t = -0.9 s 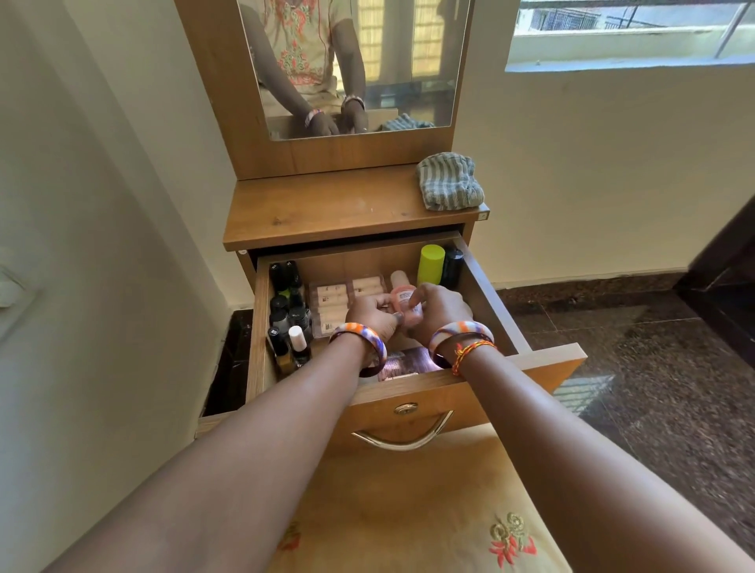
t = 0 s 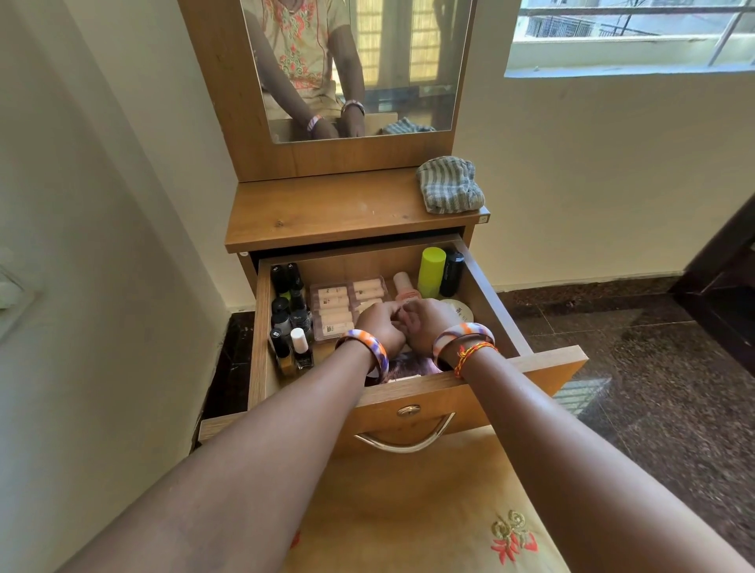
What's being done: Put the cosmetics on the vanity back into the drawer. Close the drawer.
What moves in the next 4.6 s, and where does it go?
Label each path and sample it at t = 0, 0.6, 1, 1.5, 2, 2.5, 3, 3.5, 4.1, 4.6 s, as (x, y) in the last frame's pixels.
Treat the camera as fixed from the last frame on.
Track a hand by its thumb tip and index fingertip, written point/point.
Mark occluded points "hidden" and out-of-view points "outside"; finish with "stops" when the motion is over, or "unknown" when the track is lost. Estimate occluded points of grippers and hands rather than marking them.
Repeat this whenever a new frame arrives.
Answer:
wooden drawer with metal handle: (402, 378) (402, 378) (402, 378) (402, 378) (392, 360) (377, 300) (366, 267) stops
left hand: (401, 330)/(411, 322) (407, 334)/(417, 320) (395, 314)/(406, 311) (396, 342)/(399, 347) (400, 326)/(395, 317) (383, 300)/(363, 212) (337, 263)/(325, 200) (320, 227)/(324, 195) (321, 226)/(323, 197) (322, 234)/(324, 199)
right hand: (405, 324)/(403, 307) (410, 325)/(412, 318) (406, 303)/(403, 300) (403, 324)/(407, 331) (398, 300)/(404, 314) (378, 272)/(389, 234) (411, 266)/(404, 220) (411, 267)/(403, 233) (412, 242)/(402, 226) (410, 229)/(400, 232)

